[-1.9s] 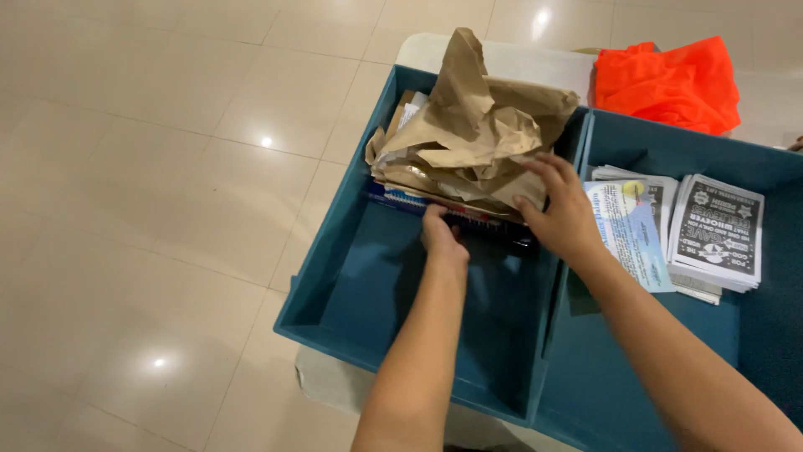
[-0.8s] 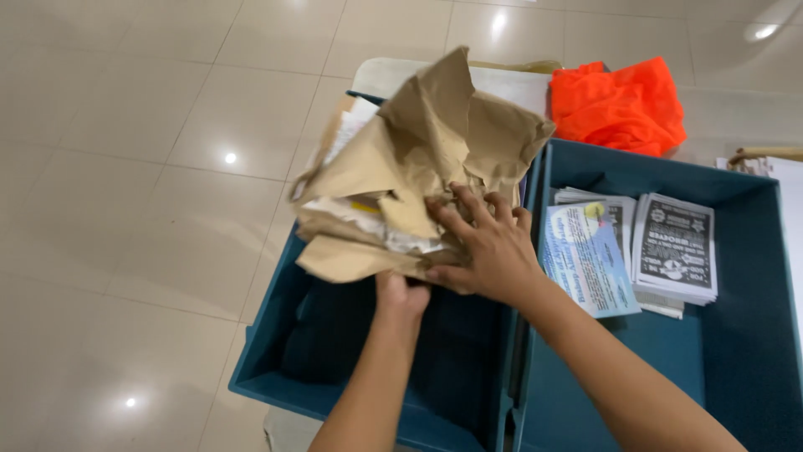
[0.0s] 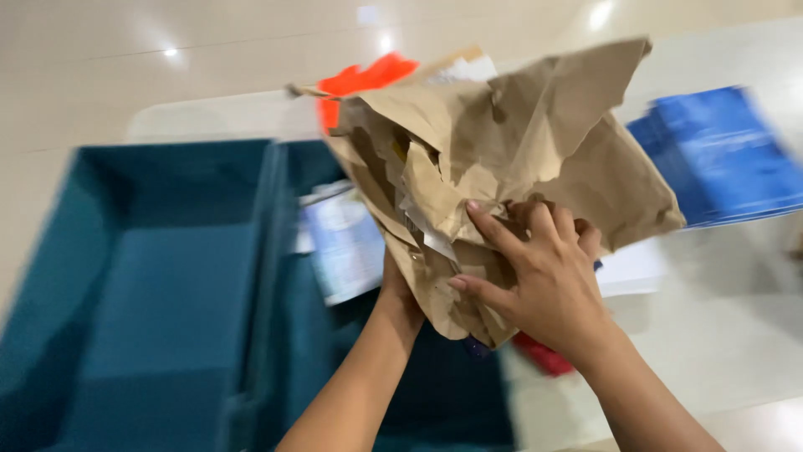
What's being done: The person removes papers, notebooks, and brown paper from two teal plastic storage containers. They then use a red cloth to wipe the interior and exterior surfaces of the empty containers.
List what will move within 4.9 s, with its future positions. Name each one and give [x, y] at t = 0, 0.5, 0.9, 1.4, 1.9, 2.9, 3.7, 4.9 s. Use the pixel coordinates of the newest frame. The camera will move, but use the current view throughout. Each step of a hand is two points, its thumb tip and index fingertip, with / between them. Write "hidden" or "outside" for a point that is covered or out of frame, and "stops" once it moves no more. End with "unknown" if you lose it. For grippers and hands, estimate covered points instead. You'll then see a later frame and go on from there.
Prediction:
stack of notebooks and crumpled brown paper: [489, 188] [583, 197] [600, 187] [594, 201] stops
stack of printed flyers: [341, 241] [341, 241] [341, 241] [381, 219] [402, 222] [406, 226] [403, 237] [721, 327]
left hand: [400, 208]/[437, 191] [515, 201]/[512, 205] [391, 251]/[363, 231] [343, 248]/[329, 237] [361, 231]/[325, 220] [368, 244]/[361, 244] [360, 266]/[343, 252] [740, 367]/[704, 332]
right hand: [456, 287]/[471, 208] [555, 248]/[581, 198] [562, 242]/[587, 189] [384, 268]/[401, 240] [455, 255]/[442, 263] [441, 251]/[442, 252] [438, 256]/[443, 247] outside

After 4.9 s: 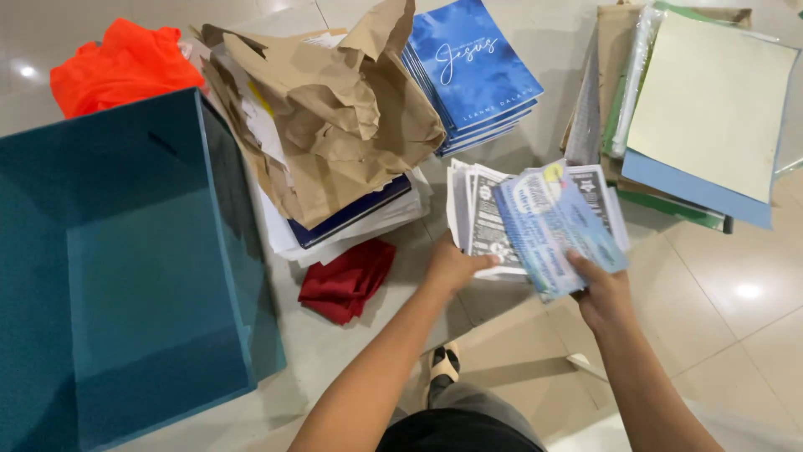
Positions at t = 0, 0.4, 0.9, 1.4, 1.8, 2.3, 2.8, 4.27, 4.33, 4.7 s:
stack of printed flyers: [537, 226] [524, 221] [516, 224] stops
red cloth: [346, 281] [346, 281] [354, 276] [239, 282] [163, 302] [107, 310] [103, 260] [83, 446] outside [174, 413]
left hand: [494, 258]/[475, 233] [416, 295]/[391, 258] [350, 373]/[356, 360] [9, 267]/outside [21, 279]/outside [16, 281]/outside [20, 280]/outside [18, 270]/outside stops
right hand: [574, 257]/[586, 234] [544, 247]/[581, 212] [386, 299]/[360, 277] [285, 289]/[265, 260] [171, 318]/[168, 288] [121, 323]/[89, 292] [94, 300]/[80, 259] outside/[117, 432] outside/[76, 451] [157, 435]/[216, 398]

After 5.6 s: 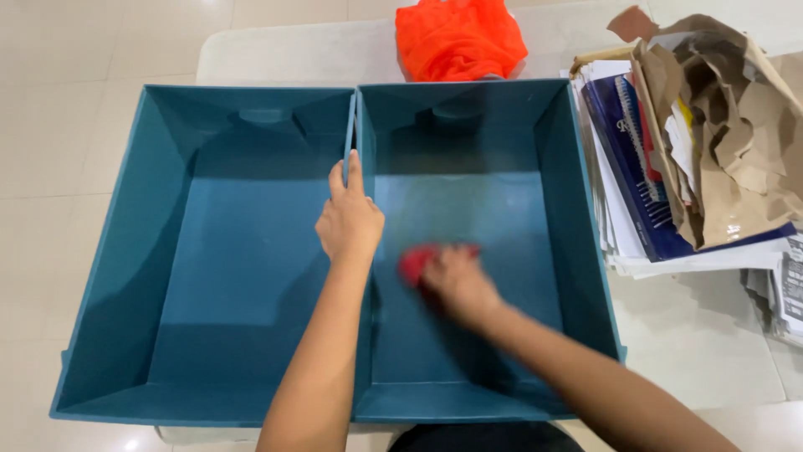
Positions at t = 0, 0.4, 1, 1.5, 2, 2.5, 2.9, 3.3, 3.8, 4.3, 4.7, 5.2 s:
red cloth: [433, 264] [536, 382] [522, 390] [715, 311] [721, 156] outside outside [539, 435] [348, 388] [242, 316] [384, 320] [501, 364]
teal plastic storage container: [228, 255] [228, 255] [228, 255] [228, 255] [228, 255] [228, 255] [228, 255] [228, 255] [200, 200] [248, 117] [235, 138] [235, 138]
teal plastic storage container: [474, 251] [474, 251] [474, 251] [502, 222] [566, 148] [520, 204] [486, 231] [459, 253] [474, 272] [427, 266] [430, 274] [428, 273]
left hand: [366, 203]/[351, 153] [368, 199]/[352, 150] [405, 221]/[398, 179] [514, 372]/[477, 363] [520, 234]/[469, 243] [465, 372]/[430, 371] [432, 410]/[405, 398] [321, 377]/[277, 327] [212, 346]/[233, 301] [221, 225]/[257, 195] [263, 308]/[267, 287] outside/[396, 433]
right hand: [440, 289]/[435, 274] [535, 393]/[529, 381] [551, 412]/[524, 383] [660, 365]/[685, 331] [623, 239]/[617, 206] outside outside/[673, 376] [549, 448]/[549, 411] [337, 424]/[355, 356] [240, 335]/[250, 301] [382, 317]/[387, 269] [511, 374]/[501, 330]

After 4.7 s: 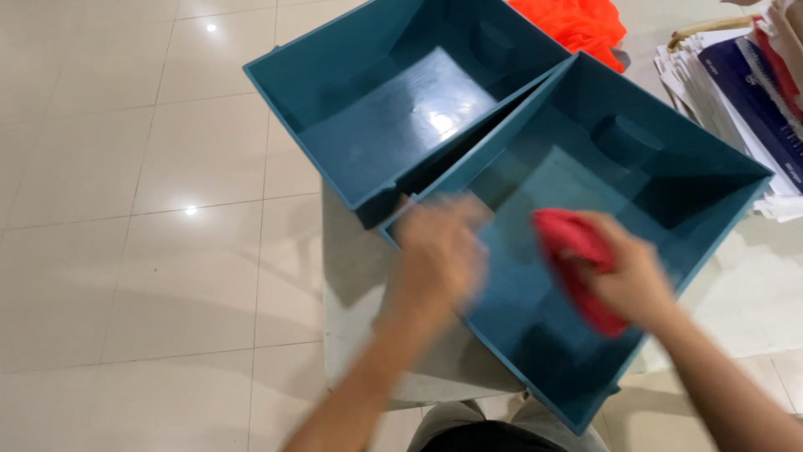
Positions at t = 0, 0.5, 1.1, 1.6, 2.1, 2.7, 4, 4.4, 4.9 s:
red cloth: [577, 264] [684, 304] [548, 289] [479, 282] [693, 360] [741, 241] outside outside outside
teal plastic storage container: [577, 232] [582, 237] [619, 237] [607, 252] [608, 256] [787, 205] [632, 314] outside outside
left hand: [482, 250]/[486, 228] [585, 425]/[617, 368] [617, 387]/[554, 379] [590, 390]/[544, 388] [597, 385]/[554, 382] [675, 173]/[608, 217] [535, 287]/[479, 308] unknown
right hand: [575, 260]/[574, 215] [696, 312]/[680, 271] [567, 311]/[538, 277] [496, 314]/[462, 282] [711, 391]/[643, 357] [725, 285]/[688, 245] outside outside outside

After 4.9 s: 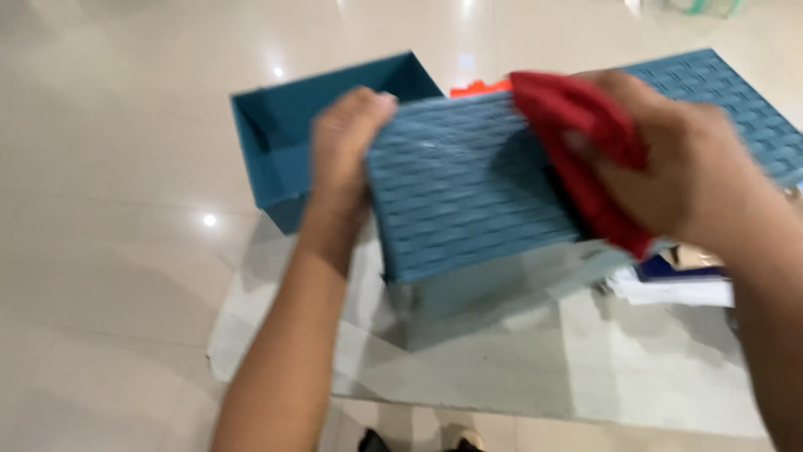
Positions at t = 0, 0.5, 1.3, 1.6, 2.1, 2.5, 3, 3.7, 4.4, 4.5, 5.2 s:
red cloth: [580, 144] [454, 147] [625, 279] [500, 182] [406, 212] [602, 205] [611, 234] [631, 248] [646, 273] [614, 317] [565, 250]
teal plastic storage container: [540, 201] [563, 202] [472, 202] [418, 211] [437, 239] [428, 244] [425, 242] [422, 258] [434, 255] [449, 253] [440, 301]
left hand: [377, 90]/[373, 124] [371, 84]/[366, 123] [341, 351]/[326, 285] [319, 337]/[339, 302] [317, 308]/[309, 292] [346, 266]/[300, 211] [349, 269]/[310, 219] [439, 320]/[423, 236] [320, 330]/[244, 302] [316, 327]/[241, 295] [320, 265]/[293, 239]
right hand: [586, 145]/[569, 88] [485, 178]/[428, 121] [633, 214]/[614, 213] [512, 223]/[492, 145] [374, 256]/[352, 199] [557, 221]/[551, 178] [598, 257]/[588, 226] [632, 250]/[632, 205] [598, 282]/[641, 249] [626, 290]/[662, 255] [558, 240]/[576, 222]

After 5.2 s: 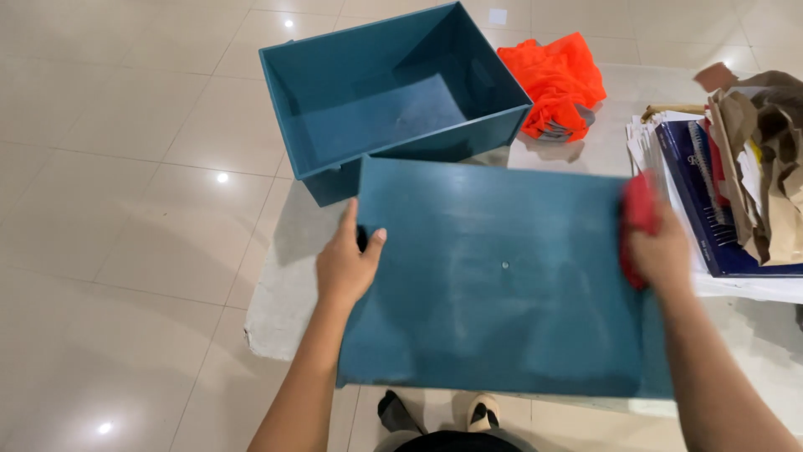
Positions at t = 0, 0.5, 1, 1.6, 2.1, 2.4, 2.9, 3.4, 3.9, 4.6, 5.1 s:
red cloth: [637, 229] [489, 301] [437, 243] [546, 327] [710, 337] outside [543, 226] [753, 229] [545, 258] [673, 315] [537, 269]
teal plastic storage container: [502, 276] [511, 273] [516, 271] [506, 268] [518, 270] [595, 250] [600, 274] [597, 276] [624, 267] [542, 322] [541, 322]
left hand: [380, 233]/[350, 203] [381, 233]/[360, 204] [384, 232]/[364, 204] [380, 227]/[357, 201] [342, 361]/[351, 317] [347, 349]/[320, 238] [391, 279]/[380, 269] [395, 292]/[387, 266] [398, 286]/[396, 283] [382, 319]/[360, 279] [377, 319]/[365, 267]
right hand: [632, 217]/[653, 199] [501, 333]/[475, 281] [443, 278]/[427, 232] [555, 367]/[538, 321] [741, 342]/[715, 320] outside [572, 284]/[543, 219] [717, 283]/[714, 213] [562, 315]/[541, 241] [705, 314]/[703, 276] [501, 292]/[507, 269]

